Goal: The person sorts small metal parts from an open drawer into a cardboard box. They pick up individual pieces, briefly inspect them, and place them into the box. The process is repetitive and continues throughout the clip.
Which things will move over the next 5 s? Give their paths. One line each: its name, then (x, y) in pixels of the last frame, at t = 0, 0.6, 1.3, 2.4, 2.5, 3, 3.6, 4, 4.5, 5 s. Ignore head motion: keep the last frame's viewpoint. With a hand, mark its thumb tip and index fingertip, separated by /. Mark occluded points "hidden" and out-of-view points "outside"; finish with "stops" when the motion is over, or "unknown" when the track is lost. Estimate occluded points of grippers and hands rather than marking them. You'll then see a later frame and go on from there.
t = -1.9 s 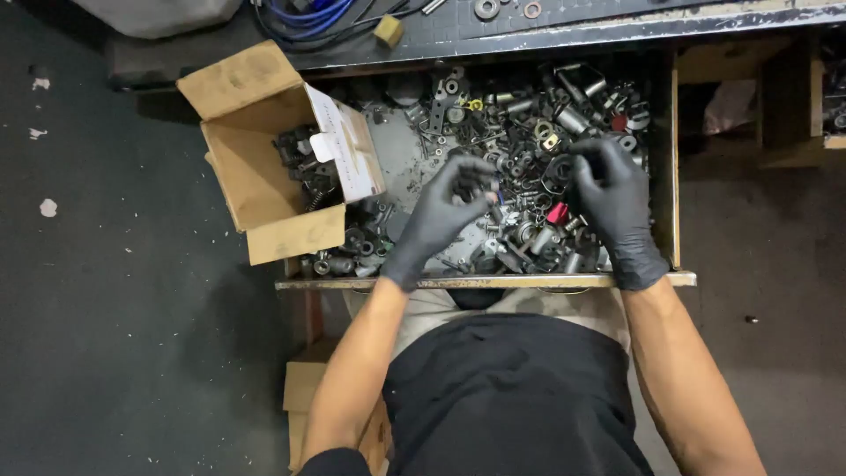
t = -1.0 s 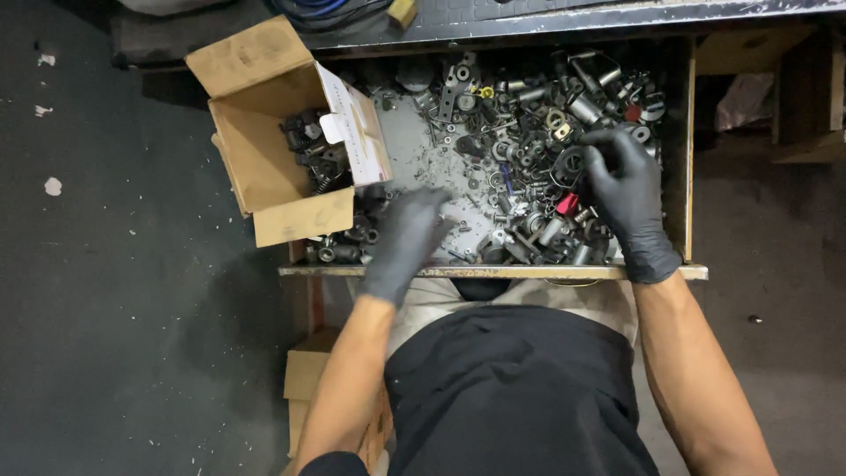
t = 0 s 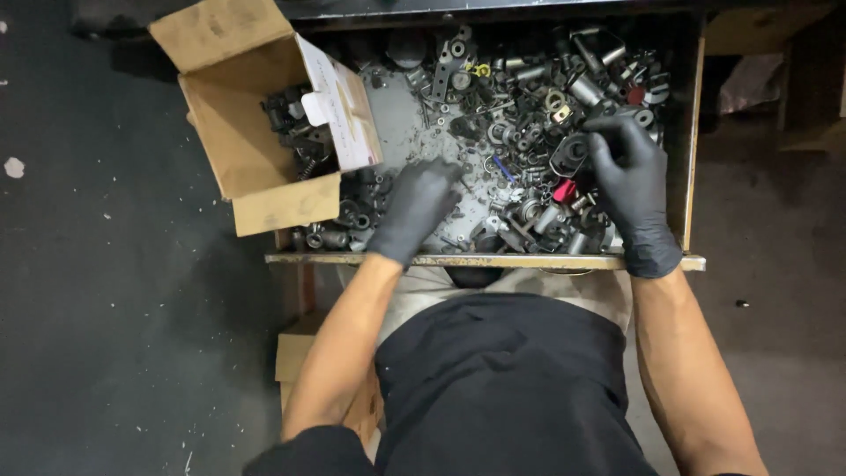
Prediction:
small blue pin: (504, 168) (504, 168) (504, 168) (504, 168) (504, 168) (504, 168) (504, 168) (492, 165) (495, 172) (493, 196)
left hand: (460, 200)/(461, 183) (486, 199)/(488, 190) (274, 165)/(269, 112) (472, 194)/(468, 177) (437, 211)/(443, 198) (282, 154)/(282, 119) (489, 167)/(492, 159) (491, 172)/(491, 160) (485, 183)/(485, 166) (485, 181)/(482, 168)

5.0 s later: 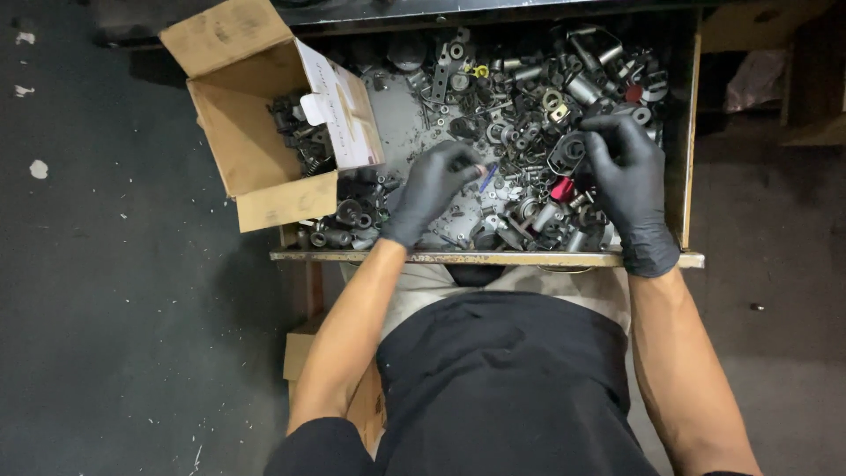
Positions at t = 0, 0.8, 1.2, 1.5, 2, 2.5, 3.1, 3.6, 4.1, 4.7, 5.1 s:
round perforated metal disc: hidden hidden (509, 229) (511, 258) (504, 259) (502, 262) (505, 265) (504, 266) (503, 263) (482, 236) (481, 229)
left hand: (486, 178)/(483, 165) (503, 218)/(496, 185) (497, 255)/(497, 243) (501, 270)/(501, 284) (495, 271)/(489, 288) (484, 270)/(489, 289) (486, 267)/(487, 292) (475, 272)/(496, 287) (481, 296)/(488, 294) (468, 246)/(453, 203) (465, 237)/(445, 186)

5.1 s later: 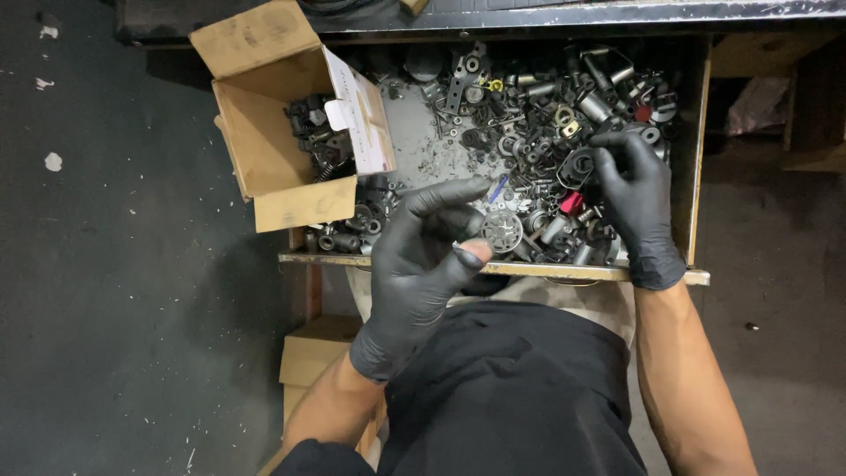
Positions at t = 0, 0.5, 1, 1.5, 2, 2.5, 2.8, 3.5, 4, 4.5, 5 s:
dark metal bracket with round boss: (578, 167) (576, 167) (581, 164) (576, 172) (699, 173) (647, 185) (615, 180) (591, 176) stops
round perforated metal disc: (501, 230) (491, 226) (480, 221) (567, 262) hidden hidden hidden hidden hidden hidden hidden
left hand: (486, 237)/(467, 187) (483, 234)/(465, 207) (481, 226)/(466, 198) (567, 259)/(577, 245) (731, 357)/(762, 349) (582, 218)/(593, 194) (550, 214)/(547, 200) (389, 159)/(372, 150) (485, 211)/(499, 183) (514, 213)/(515, 198) (467, 202)/(466, 162)
right hand: (596, 152)/(589, 139) (598, 152)/(589, 141) (604, 147)/(595, 135) (599, 151)/(590, 137) (742, 150)/(733, 143) (678, 167)/(678, 153) (641, 170)/(646, 155) (615, 163)/(621, 153) (608, 163)/(613, 155) stops

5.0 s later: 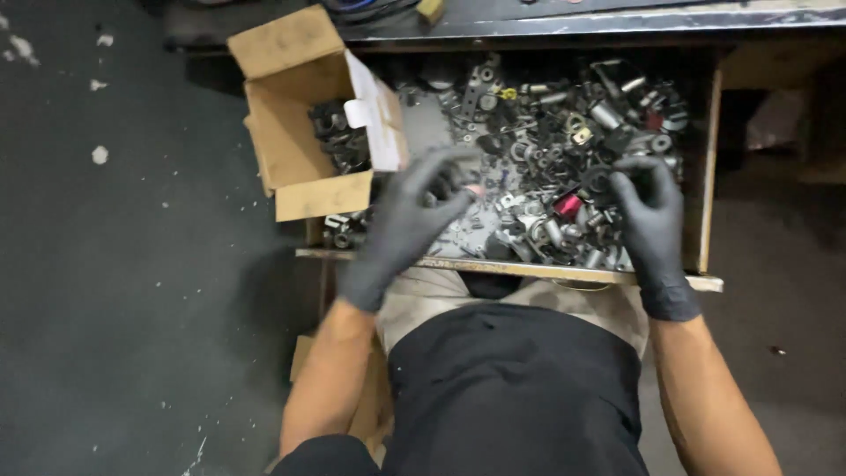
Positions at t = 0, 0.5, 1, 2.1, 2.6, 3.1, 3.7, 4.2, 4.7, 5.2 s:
dark metal bracket with round boss: (598, 182) (597, 179) (621, 167) hidden hidden hidden hidden hidden hidden hidden
small dark metal clip: hidden hidden hidden (499, 192) (535, 218) (380, 157) hidden hidden hidden hidden
left hand: (476, 197)/(476, 159) (473, 193)/(476, 175) (521, 228)/(523, 195) (504, 205)/(504, 184) (534, 234)/(536, 211) (424, 186)/(400, 153) (507, 220)/(516, 203) (517, 214)/(524, 168) (585, 221)/(592, 194) (498, 191)/(503, 171)
right hand: (617, 174)/(622, 162) (618, 171)/(622, 160) (645, 156)/(647, 144) (556, 182)/(551, 153) (532, 234)/(536, 204) (565, 195)/(557, 175) (611, 160)/(602, 145) (540, 206)/(542, 166) (668, 121)/(701, 103) outside

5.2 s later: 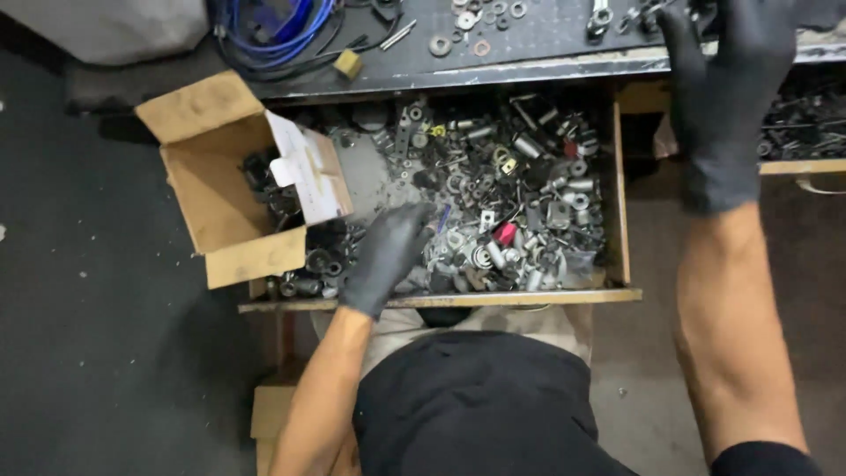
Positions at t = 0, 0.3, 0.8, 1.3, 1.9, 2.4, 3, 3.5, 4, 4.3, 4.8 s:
square silver plate with hole: hidden hidden (459, 220) (459, 238) (467, 239) (471, 258) (492, 250) (619, 254) (593, 242) (430, 204) hidden
left hand: (438, 225)/(440, 205) (467, 214)/(461, 198) (462, 228)/(453, 197) (459, 242)/(456, 215) (476, 253)/(462, 220) (463, 260)/(459, 246) (488, 249)/(479, 235) (616, 164)/(617, 151) (661, 149)/(673, 134) (475, 247)/(483, 232) (393, 235)/(402, 225)
right hand: (653, 6)/(679, 14) (523, 164)/(520, 153) (465, 237)/(461, 203) (469, 238)/(469, 224) (482, 231)/(482, 234) (476, 256)/(474, 239) (505, 263)/(513, 245) (621, 260)/(634, 247) (594, 247)/(602, 239) (439, 208)/(436, 191) (426, 152)/(410, 143)

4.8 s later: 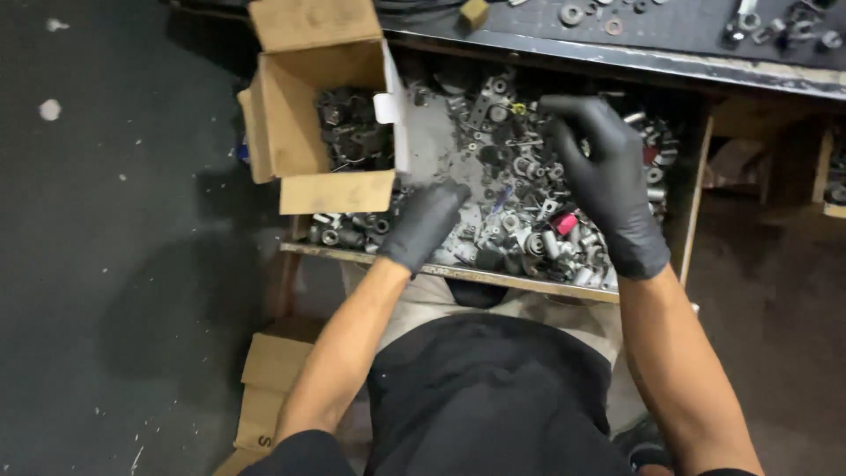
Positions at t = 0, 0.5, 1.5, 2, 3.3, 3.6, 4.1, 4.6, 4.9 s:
small round metal bushing: hidden hidden hidden hidden hidden hidden (515, 216) (565, 247) (579, 254)
left hand: (449, 208)/(460, 201) (437, 209)/(445, 203) (493, 236)/(500, 212) (502, 226)/(502, 210) (480, 225)/(490, 214) (482, 233)/(494, 214) (515, 223)/(518, 213) (564, 263)/(566, 240) (580, 263)/(578, 247)
right hand: (549, 122)/(538, 109) (579, 169)/(570, 155) (517, 236)/(515, 214) (519, 235)/(520, 213) (510, 238)/(516, 233) (524, 227)/(527, 219) (516, 229)/(515, 207) (557, 257)/(565, 234) (562, 258)/(572, 239)

